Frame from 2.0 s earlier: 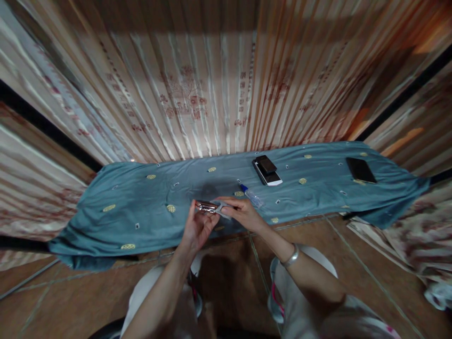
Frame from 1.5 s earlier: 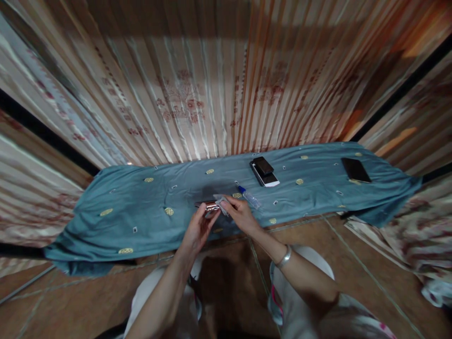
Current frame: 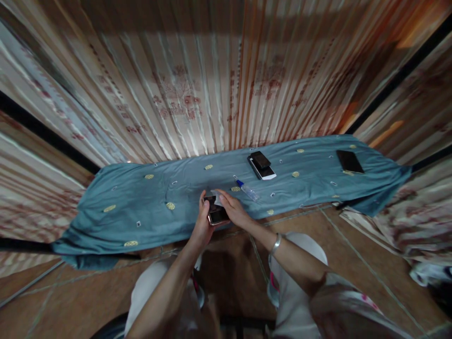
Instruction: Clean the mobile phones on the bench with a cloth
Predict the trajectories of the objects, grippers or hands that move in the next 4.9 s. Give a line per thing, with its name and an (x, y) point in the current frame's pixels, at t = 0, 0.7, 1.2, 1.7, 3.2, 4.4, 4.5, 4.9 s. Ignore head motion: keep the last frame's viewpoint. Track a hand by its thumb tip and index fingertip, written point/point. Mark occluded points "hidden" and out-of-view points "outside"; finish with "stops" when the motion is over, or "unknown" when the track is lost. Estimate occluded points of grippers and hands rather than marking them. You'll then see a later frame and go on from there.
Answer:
flip phone with brown checkered case: (215, 211) (217, 222) (215, 214) (207, 205) (218, 217) (223, 217) (222, 217) (219, 217)
small white cleaning cloth: (218, 198) (214, 206) (218, 205) (229, 203) (231, 220) (226, 210) (227, 207) (223, 214)
left hand: (209, 200)/(206, 191) (208, 203)/(211, 196) (200, 202)/(206, 193) (193, 197)/(198, 188) (219, 211)/(211, 199) (222, 213)/(217, 203) (218, 209)/(221, 207) (212, 205)/(226, 207)
right hand: (220, 196)/(214, 192) (214, 205)/(207, 206) (217, 203)/(209, 202) (232, 196)/(226, 200) (225, 201)/(221, 203) (223, 205)/(216, 206) (224, 205)/(222, 196) (223, 210)/(215, 207)

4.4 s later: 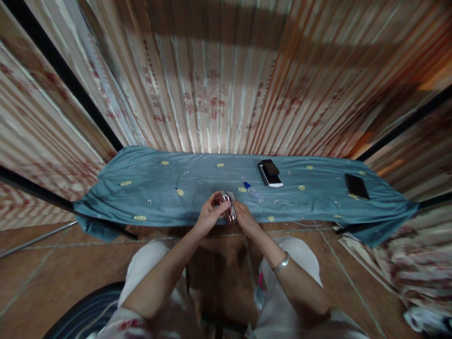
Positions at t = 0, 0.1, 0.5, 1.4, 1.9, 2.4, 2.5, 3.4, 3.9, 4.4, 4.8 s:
flip phone with brown checkered case: (229, 209) (228, 209) (226, 207) (224, 202) (226, 202) (228, 204) (227, 202) (228, 204) (231, 207) (242, 218) (240, 214)
small white cleaning cloth: (232, 203) (234, 201) (230, 205) (225, 193) (228, 192) (230, 191) hidden hidden hidden hidden (262, 187)
left hand: (230, 203)/(226, 195) (227, 199)/(229, 199) (221, 195)/(234, 200) (223, 196)/(227, 194) (229, 201)/(227, 197) (229, 200)/(228, 198) (226, 198)/(227, 198) (230, 204)/(229, 202) (227, 204)/(232, 207) (234, 212)/(247, 222) (232, 209)/(247, 220)
right hand: (231, 198)/(223, 199) (232, 198)/(230, 191) (232, 201)/(224, 198) (226, 209)/(223, 193) (228, 205)/(225, 193) (231, 206)/(226, 193) (230, 207)/(225, 192) (235, 210)/(228, 193) (246, 200)/(237, 197) (252, 189)/(250, 200) (266, 182)/(258, 179)

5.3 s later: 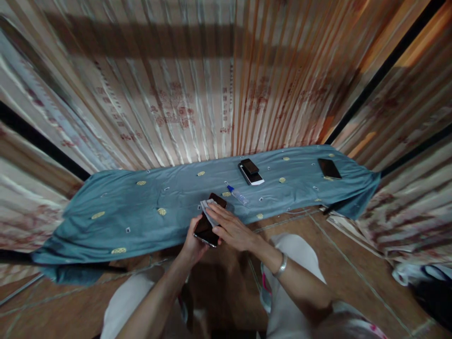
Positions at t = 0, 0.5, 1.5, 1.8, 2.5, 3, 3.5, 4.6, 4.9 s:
flip phone with brown checkered case: (210, 219) (211, 221) (197, 207) (193, 204) (215, 217) (210, 213) (201, 207) (212, 211) (216, 218)
small white cleaning cloth: (208, 210) (221, 201) (196, 227) (198, 223) (218, 193) (207, 203) (196, 221) (220, 190) (215, 193)
right hand: (213, 229)/(205, 209) (219, 214)/(217, 195) (192, 267)/(191, 226) (196, 254)/(194, 220) (215, 211)/(218, 188) (201, 231)/(204, 199) (188, 262)/(190, 219) (218, 201)/(221, 185) (210, 209)/(214, 187)

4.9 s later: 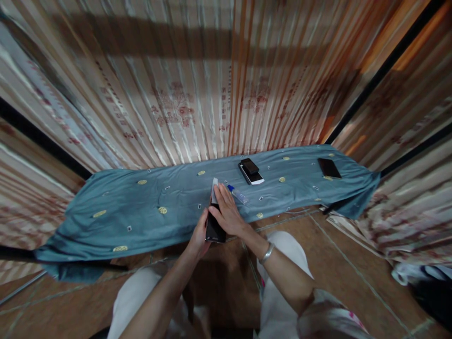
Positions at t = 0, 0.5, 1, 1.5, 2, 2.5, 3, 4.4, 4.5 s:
flip phone with brown checkered case: (216, 217) (205, 208) (195, 199) (206, 202) (209, 205) (212, 203) (203, 203) (206, 207) (207, 208)
small white cleaning cloth: (215, 191) (200, 211) (202, 211) (222, 207) (223, 219) (212, 218) (200, 216) (218, 190) (219, 190)
right hand: (210, 207)/(214, 185) (192, 241)/(194, 209) (201, 225)/(203, 204) (224, 193)/(213, 195) (216, 202)/(209, 203) (213, 204)/(206, 209) (194, 235)/(200, 207) (217, 201)/(219, 184) (216, 201)/(218, 184)

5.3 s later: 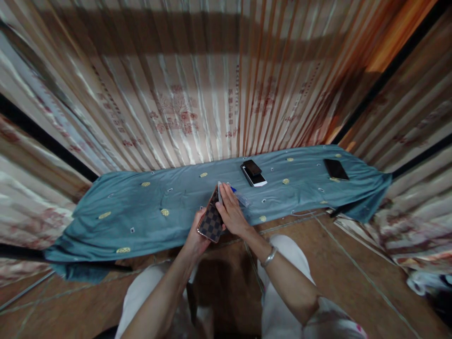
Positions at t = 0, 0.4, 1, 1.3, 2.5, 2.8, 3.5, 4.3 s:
flip phone with brown checkered case: (213, 215) (210, 213) (213, 214) (219, 217) (207, 206) (202, 208) (208, 206) (214, 211)
small white cleaning cloth: (220, 192) (210, 203) (210, 203) (222, 191) (203, 212) (197, 225) (212, 197) (214, 192)
left hand: (207, 209)/(214, 207) (203, 206)/(208, 206) (210, 210)/(207, 201) (219, 212)/(214, 202) (199, 206)/(204, 199) (194, 202)/(206, 200) (201, 204)/(207, 200) (210, 206)/(204, 197)
right hand: (218, 202)/(220, 184) (209, 217)/(208, 195) (210, 218)/(206, 197) (221, 197)/(220, 182) (200, 230)/(200, 204) (192, 253)/(193, 219) (210, 207)/(212, 190) (213, 199)/(214, 184)

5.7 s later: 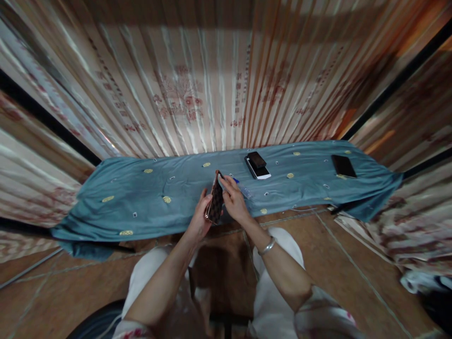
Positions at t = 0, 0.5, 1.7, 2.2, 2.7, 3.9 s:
small white cleaning cloth: (224, 183) (229, 182) (217, 189) (222, 186) (217, 202) (232, 193)
left hand: (210, 196)/(207, 188) (212, 195)/(212, 187) (214, 193)/(215, 189) (218, 193)/(220, 190) (207, 187)/(220, 187) (218, 190)/(223, 188)
right hand: (225, 192)/(217, 178) (230, 191)/(223, 178) (225, 205)/(215, 185) (229, 201)/(220, 183) (221, 222)/(205, 207) (240, 202)/(228, 193)

